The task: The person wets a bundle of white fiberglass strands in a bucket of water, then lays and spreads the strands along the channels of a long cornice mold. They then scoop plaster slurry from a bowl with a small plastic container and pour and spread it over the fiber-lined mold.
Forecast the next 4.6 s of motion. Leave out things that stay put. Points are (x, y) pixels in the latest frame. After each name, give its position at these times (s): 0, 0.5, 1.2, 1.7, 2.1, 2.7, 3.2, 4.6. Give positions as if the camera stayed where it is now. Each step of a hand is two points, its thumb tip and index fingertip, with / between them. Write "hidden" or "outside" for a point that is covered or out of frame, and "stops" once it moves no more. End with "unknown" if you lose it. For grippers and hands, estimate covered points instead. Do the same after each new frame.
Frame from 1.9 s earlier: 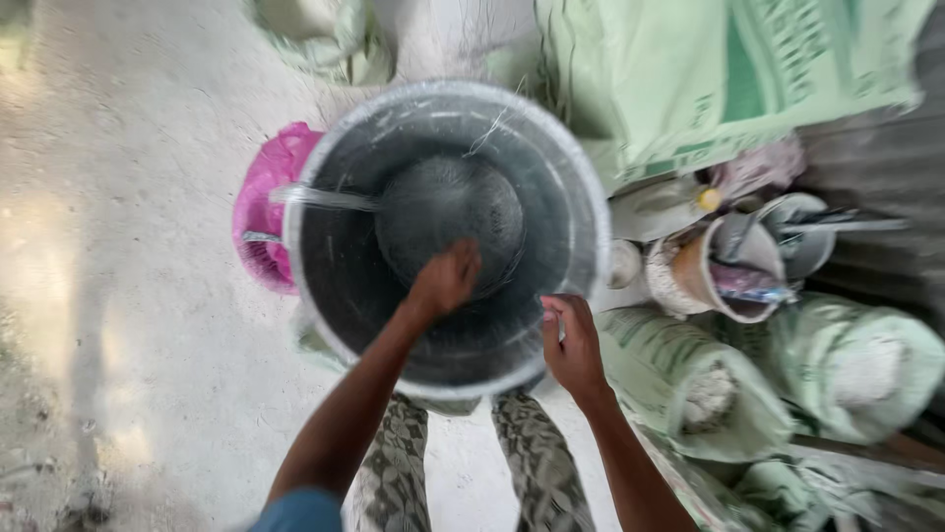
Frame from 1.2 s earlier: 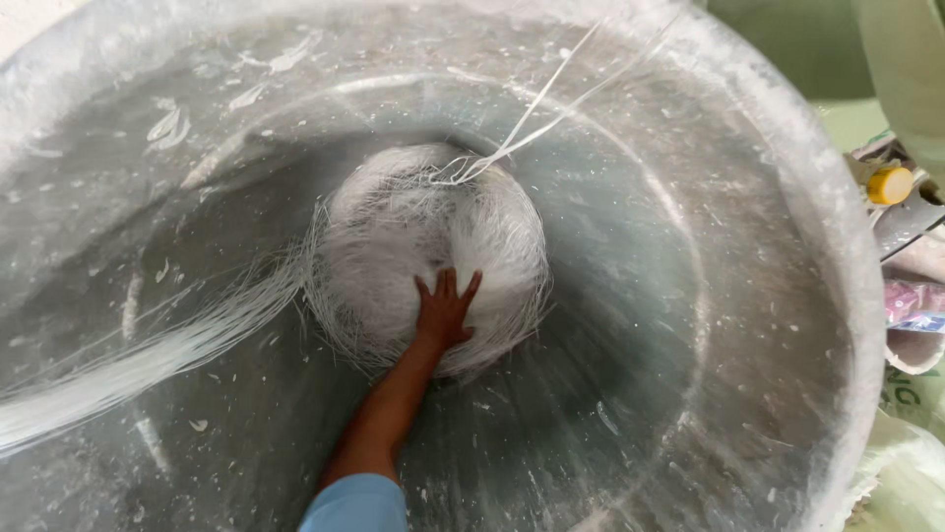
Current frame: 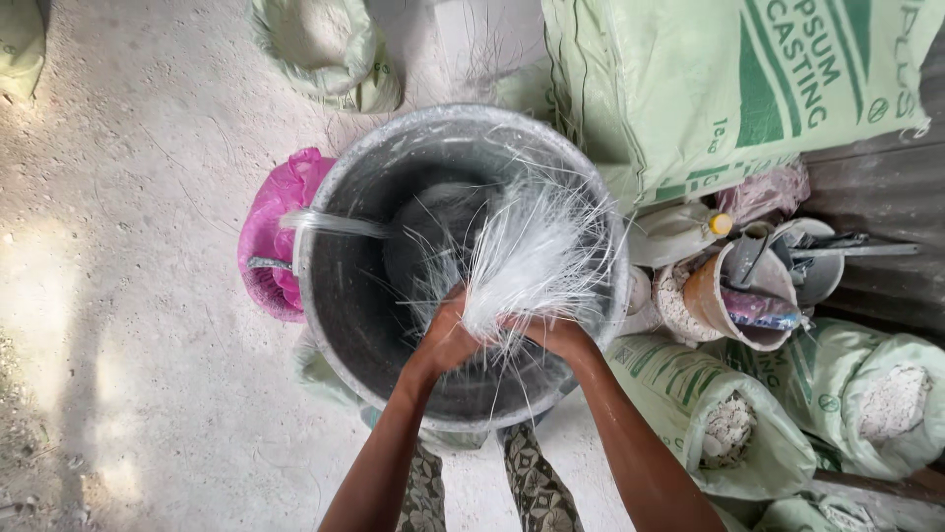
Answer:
bundle of white fiberglass strands: (520, 266) (504, 245) (522, 253) (507, 257) (514, 255) (496, 264) (475, 277) (475, 247)
left hand: (489, 310)/(496, 293) (501, 311)/(493, 262) (479, 292)/(475, 260) (482, 289)/(472, 244) (470, 301)/(477, 267) (487, 303)/(492, 267) (481, 298)/(491, 259) (486, 311)/(472, 285)
right hand: (506, 326)/(506, 305) (536, 287)/(532, 269) (566, 268)/(554, 257) (563, 264)/(549, 254) (556, 247)/(540, 238) (536, 268)/(546, 270) (521, 287)/(527, 255) (569, 345)/(562, 331)

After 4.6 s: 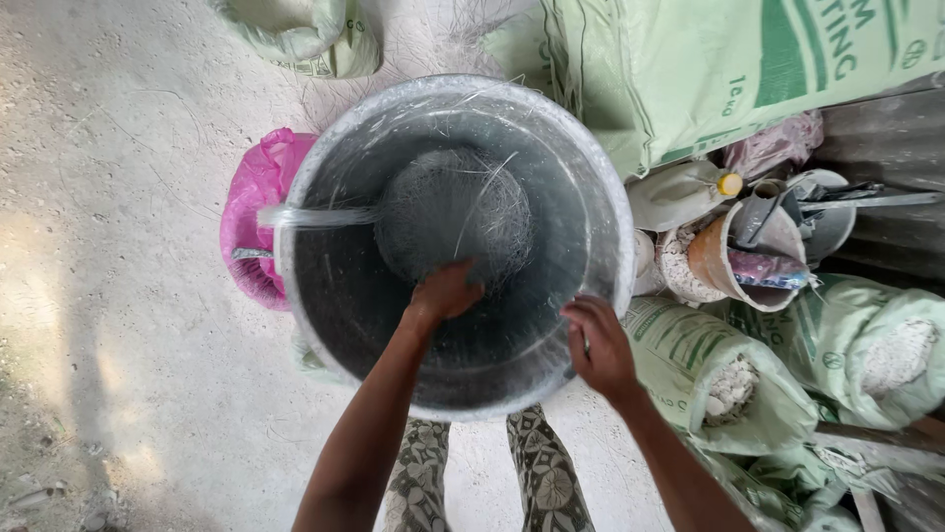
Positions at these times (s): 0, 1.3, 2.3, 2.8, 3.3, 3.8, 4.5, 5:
bundle of white fiberglass strands: (470, 219) (494, 220) (594, 259) (765, 341) outside outside outside outside
left hand: (485, 285)/(469, 258) (455, 216)/(461, 210) (568, 306)/(499, 118) (622, 430)/(645, 390) (599, 327)/(582, 241) outside outside outside
right hand: (571, 319)/(564, 305) (539, 333)/(534, 319) (569, 243)/(593, 191) (705, 280)/(742, 228) outside outside outside outside

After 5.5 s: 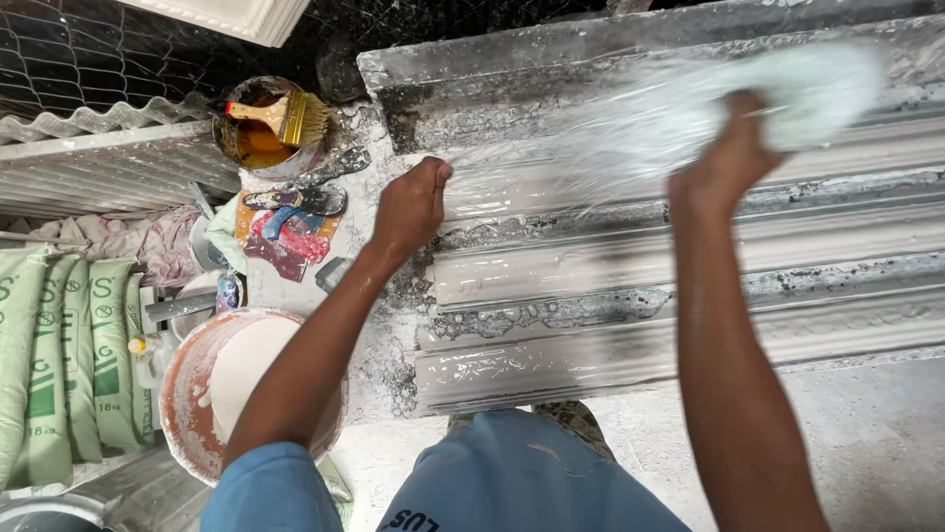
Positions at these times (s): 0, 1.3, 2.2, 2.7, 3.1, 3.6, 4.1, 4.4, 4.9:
bundle of white fiberglass strands: (738, 111) (897, 47) (783, 131) (829, 132) (898, 126) outside outside outside outside
left hand: (449, 176)/(445, 182) (519, 181)/(503, 179) (668, 191)/(669, 190) (707, 198)/(699, 209) (680, 172)/(657, 162) (705, 167)/(688, 163) (713, 161)/(689, 164) (873, 166)/(862, 171) (919, 171)/(911, 175)
right hand: (732, 100)/(794, 108) (920, 28)/(941, 30) (785, 126)/(836, 104) (815, 134)/(863, 117) (913, 106)/outside outside outside outside outside

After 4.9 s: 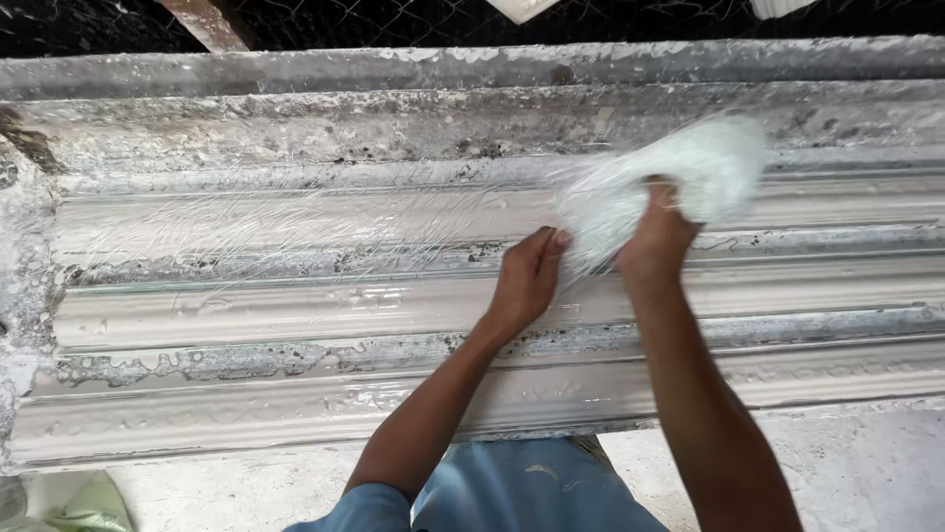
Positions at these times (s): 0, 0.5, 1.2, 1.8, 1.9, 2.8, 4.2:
bundle of white fiberglass strands: (667, 180) (712, 192) (882, 115) outside outside outside outside
left hand: (552, 240)/(556, 242) (592, 234)/(590, 225) (663, 215)/(652, 215) (654, 212)/(652, 206) (656, 212)/(641, 200) (776, 219)/(770, 218) (929, 230)/(905, 224)
right hand: (661, 177)/(720, 163) (707, 182)/(748, 164) (872, 122)/(848, 133) outside outside outside outside

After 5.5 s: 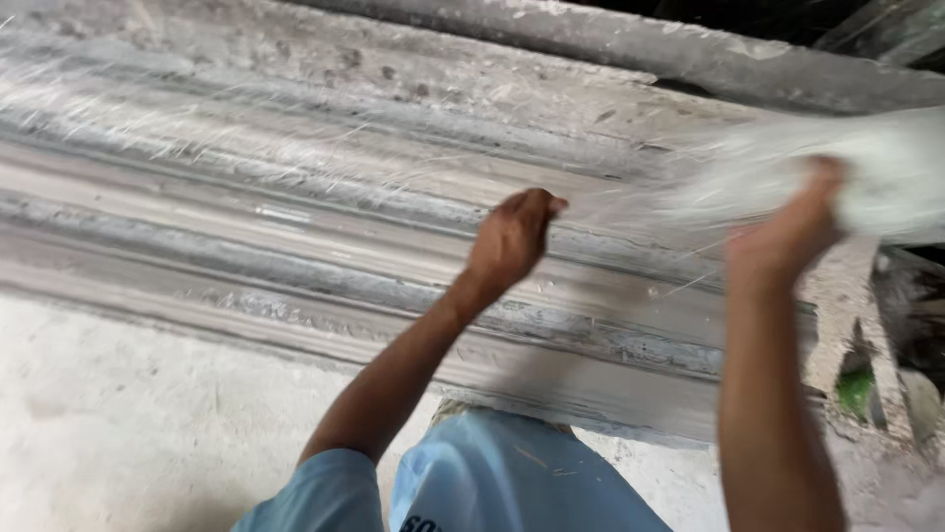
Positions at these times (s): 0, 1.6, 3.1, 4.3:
bundle of white fiberglass strands: (820, 174) (918, 211) outside outside
left hand: (540, 211)/(550, 213) (705, 243)/(699, 247) (839, 275)/(825, 272) (761, 218)/(732, 226)
right hand: (806, 164)/(821, 160) (901, 208)/(895, 201) outside outside

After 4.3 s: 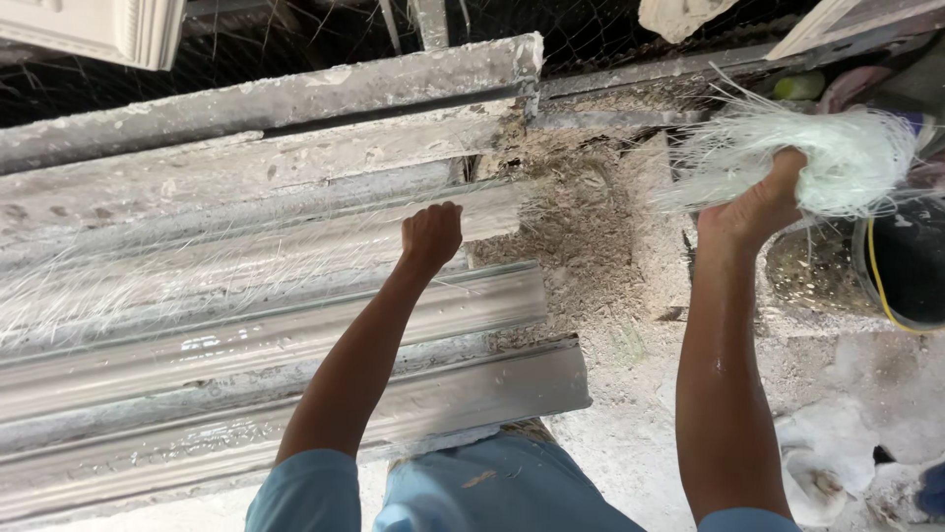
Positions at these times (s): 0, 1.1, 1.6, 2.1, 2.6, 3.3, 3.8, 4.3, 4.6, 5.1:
bundle of white fiberglass strands: (805, 160) (600, 116) (295, 213) outside outside outside outside outside outside outside
left hand: (462, 204)/(452, 218) (246, 241)/(253, 244) outside/(3, 279) outside outside outside outside outside outside outside
right hand: (777, 149)/(803, 135) (596, 104)/(595, 96) (271, 202)/(286, 174) outside outside outside outside outside outside outside

